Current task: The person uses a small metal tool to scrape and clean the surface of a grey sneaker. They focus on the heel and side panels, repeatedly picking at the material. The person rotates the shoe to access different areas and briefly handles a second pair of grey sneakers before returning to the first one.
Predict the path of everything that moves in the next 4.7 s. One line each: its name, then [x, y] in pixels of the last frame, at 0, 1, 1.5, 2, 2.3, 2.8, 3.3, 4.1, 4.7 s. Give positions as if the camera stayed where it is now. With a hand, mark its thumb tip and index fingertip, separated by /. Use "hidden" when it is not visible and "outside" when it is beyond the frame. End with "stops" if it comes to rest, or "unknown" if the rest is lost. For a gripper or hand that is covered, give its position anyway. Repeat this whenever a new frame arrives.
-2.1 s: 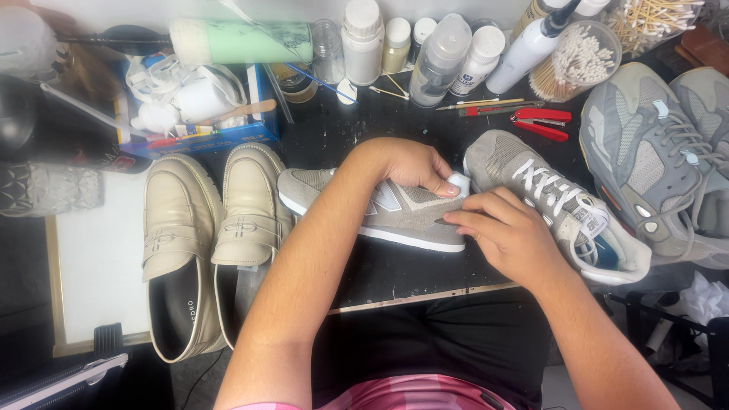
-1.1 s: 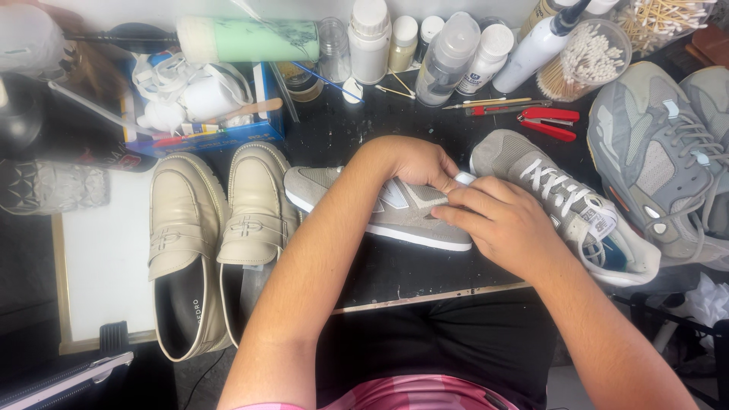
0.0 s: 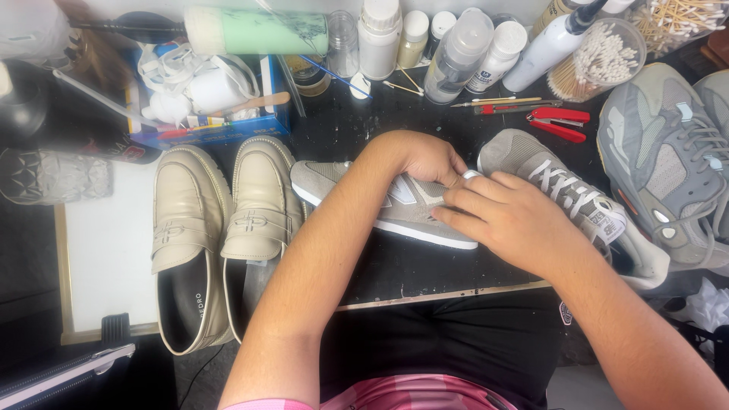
small metal snips with reddish handle: [435, 216] [433, 218] [426, 214] [427, 212] [424, 214] [427, 212] [429, 210] [434, 200] [429, 205]
right hand: [470, 226]/[440, 210] [465, 225]/[437, 210] [458, 224]/[432, 209] [458, 220]/[431, 207] [455, 224]/[428, 207] [460, 222]/[430, 205] [463, 220]/[432, 204] [454, 208]/[433, 195] [450, 209]/[432, 202]

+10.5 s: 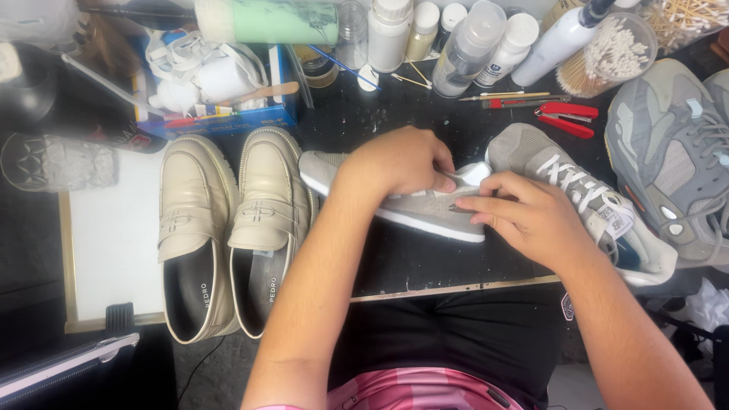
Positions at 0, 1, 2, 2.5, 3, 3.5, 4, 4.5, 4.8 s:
small metal snips with reddish handle: [462, 208] [459, 206] [442, 206] stops
right hand: [474, 223]/[461, 205] [478, 218]/[458, 202] [471, 212]/[443, 204] [467, 213]/[442, 204] [466, 216]/[446, 204] [460, 216]/[439, 202] [465, 215]/[441, 202] stops

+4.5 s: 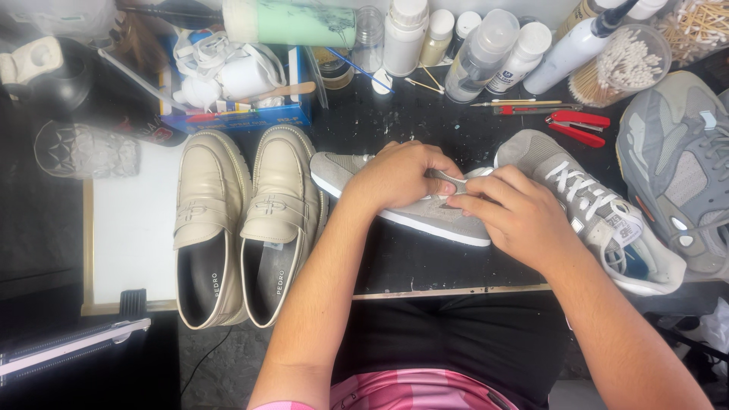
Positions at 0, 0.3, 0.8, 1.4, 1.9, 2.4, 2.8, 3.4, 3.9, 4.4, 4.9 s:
small metal snips with reddish handle: [452, 206] [453, 206] [450, 207] [448, 206] [452, 209] [469, 211] [469, 211] [466, 212] [458, 213] stops
right hand: [478, 213]/[453, 201] [477, 215]/[454, 200] [470, 213]/[452, 201] [474, 214]/[449, 201] [478, 217]/[455, 206] [510, 216]/[469, 204] [508, 215]/[471, 204] [503, 221]/[469, 209] [491, 222]/[461, 208] [495, 215]/[458, 203] [498, 216]/[463, 201]

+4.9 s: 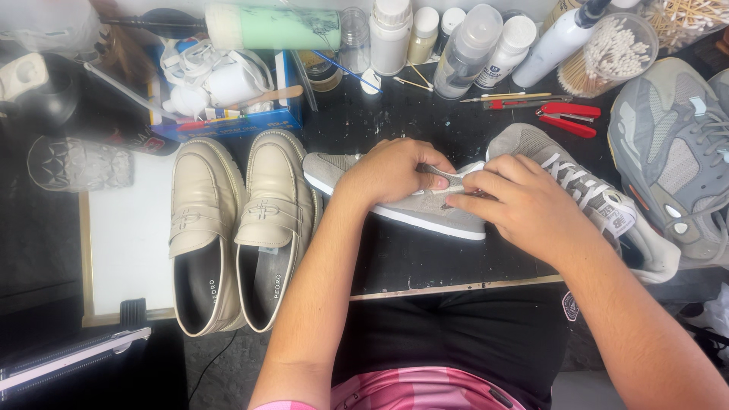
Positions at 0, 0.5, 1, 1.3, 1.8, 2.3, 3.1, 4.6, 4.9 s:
small metal snips with reddish handle: [451, 205] [451, 205] [455, 204] [461, 202] [457, 203] [457, 202] [444, 205] [429, 202] [429, 202]
right hand: [489, 211]/[453, 197] [490, 212]/[454, 199] [492, 211]/[455, 200] [497, 210]/[460, 197] [495, 210]/[455, 199] [495, 212]/[457, 199] [473, 213]/[445, 198] [463, 200]/[429, 198] [466, 201]/[429, 198]

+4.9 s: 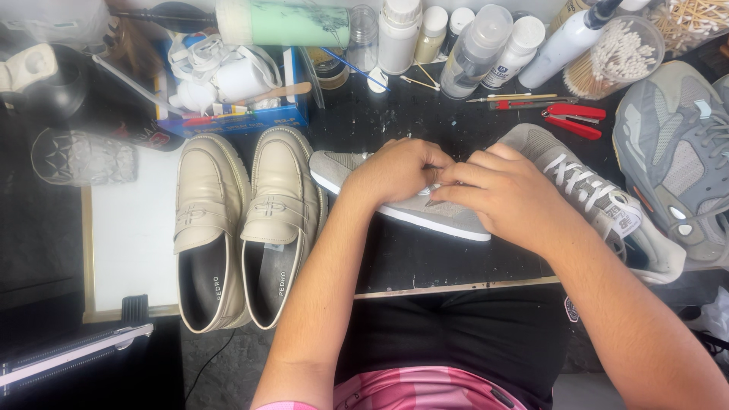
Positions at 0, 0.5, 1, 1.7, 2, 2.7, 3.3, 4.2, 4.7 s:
grey suede sneaker with white sole: [404, 203] [404, 203] [410, 203] [406, 196] [406, 196] [411, 201] [419, 195] [416, 196] [413, 198]
small metal snips with reddish handle: [437, 202] [446, 197] [510, 217] [512, 207] [515, 211] [510, 225] [507, 226] [509, 212] [506, 217]
left hand: [446, 180]/[456, 174] [449, 180]/[458, 174] [454, 180]/[455, 173] [479, 183]/[455, 174] [465, 218]/[458, 180] [483, 208]/[460, 190] [499, 189]/[488, 183] [488, 190]/[483, 185] [483, 192]/[482, 189]
right hand: [474, 202]/[437, 198] [482, 201]/[450, 191] [491, 224]/[496, 197] [490, 212]/[486, 190] [493, 212]/[490, 191] [511, 213]/[493, 190] [497, 234]/[502, 212] [500, 218]/[504, 203] [499, 222]/[503, 206]

